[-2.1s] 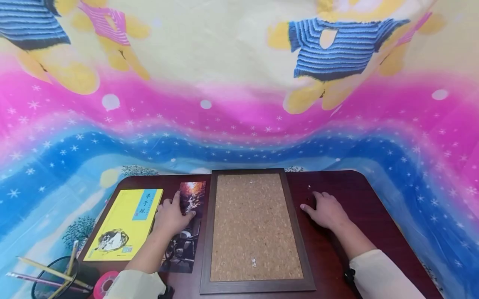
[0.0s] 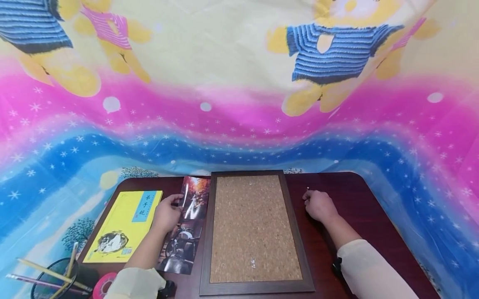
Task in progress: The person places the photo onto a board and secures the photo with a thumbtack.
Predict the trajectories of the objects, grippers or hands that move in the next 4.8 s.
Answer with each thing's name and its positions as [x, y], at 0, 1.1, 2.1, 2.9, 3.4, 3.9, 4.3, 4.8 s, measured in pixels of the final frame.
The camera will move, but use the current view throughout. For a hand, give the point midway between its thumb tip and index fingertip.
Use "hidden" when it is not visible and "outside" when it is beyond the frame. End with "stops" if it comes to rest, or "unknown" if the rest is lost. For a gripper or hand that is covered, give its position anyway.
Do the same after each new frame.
autumn stream photo: [195, 197] [191, 190] [189, 186] [198, 185] [209, 187] [221, 190] [227, 191] [232, 192]
small thumbtack: [305, 198] [301, 200] [300, 201] [297, 197] [293, 196] [290, 193] [287, 191] [284, 190]
left hand: [182, 202] [180, 198] [179, 195] [188, 193] [199, 195] [210, 197] [217, 197] [223, 198]
right hand: [309, 201] [302, 201] [302, 202] [299, 198] [296, 196] [293, 194] [290, 192] [287, 190]

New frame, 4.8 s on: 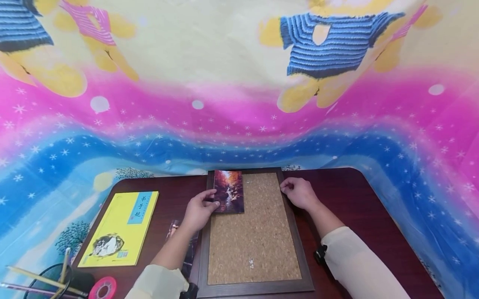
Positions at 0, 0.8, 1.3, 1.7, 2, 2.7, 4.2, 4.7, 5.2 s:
autumn stream photo: [229, 192] [238, 192] [243, 193] [245, 193] stops
small thumbtack: [282, 188] [277, 185] [274, 184] [273, 184] [271, 184] [265, 183] [250, 177] [246, 175] [246, 175]
left hand: [219, 198] [229, 198] [234, 198] [237, 198] stops
right hand: [285, 188] [279, 187] [277, 186] [275, 185] [273, 185] [266, 184] [252, 177] [249, 175] [248, 176]

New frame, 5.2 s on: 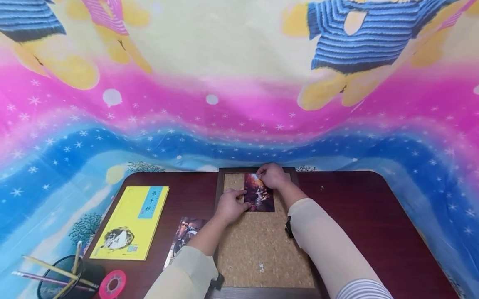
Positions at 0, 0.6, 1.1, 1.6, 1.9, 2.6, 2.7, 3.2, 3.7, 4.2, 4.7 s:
left hand: [251, 198] [250, 198] [250, 197] [250, 198] [250, 197] [250, 197] [250, 197] [251, 198] [249, 199] [242, 198] [231, 202]
right hand: [260, 175] [259, 175] [258, 174] [259, 173] [261, 175] [261, 176] [261, 176] [264, 175] [273, 175] [282, 175] [294, 179]

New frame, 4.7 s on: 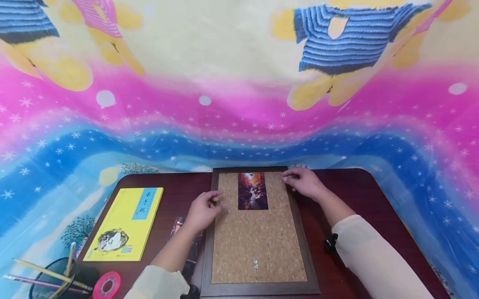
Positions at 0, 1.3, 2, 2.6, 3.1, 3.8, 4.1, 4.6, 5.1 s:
dark motorcycle photo: [183, 244] [183, 244] [184, 247] [183, 248] [183, 248] [181, 247] [181, 244] [186, 242] [196, 242]
small thumbtack: hidden hidden [314, 184] [312, 185] [312, 184] [312, 184] [311, 186] [310, 187] [303, 190]
left hand: [225, 200] [197, 219] [190, 228] [186, 229] [185, 228] [181, 226] [182, 224] [186, 222] [197, 222]
right hand: [286, 177] [311, 181] [318, 184] [315, 184] [315, 185] [316, 186] [315, 187] [314, 188] [307, 192]

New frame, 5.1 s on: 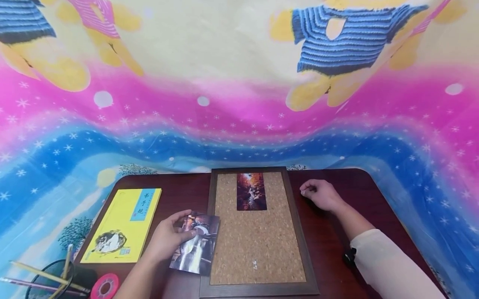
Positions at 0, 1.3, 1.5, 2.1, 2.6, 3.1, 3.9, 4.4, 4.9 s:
dark motorcycle photo: [195, 243] [228, 241] [232, 241] [243, 241] [250, 240] [255, 239] stops
small thumbtack: [302, 190] [288, 201] [285, 204] [277, 207] [266, 210] [260, 211] [252, 213] stops
left hand: [196, 223] [227, 222] [231, 222] [241, 222] [246, 221] stops
right hand: [305, 192] [290, 203] [287, 205] [279, 208] [269, 212] unknown

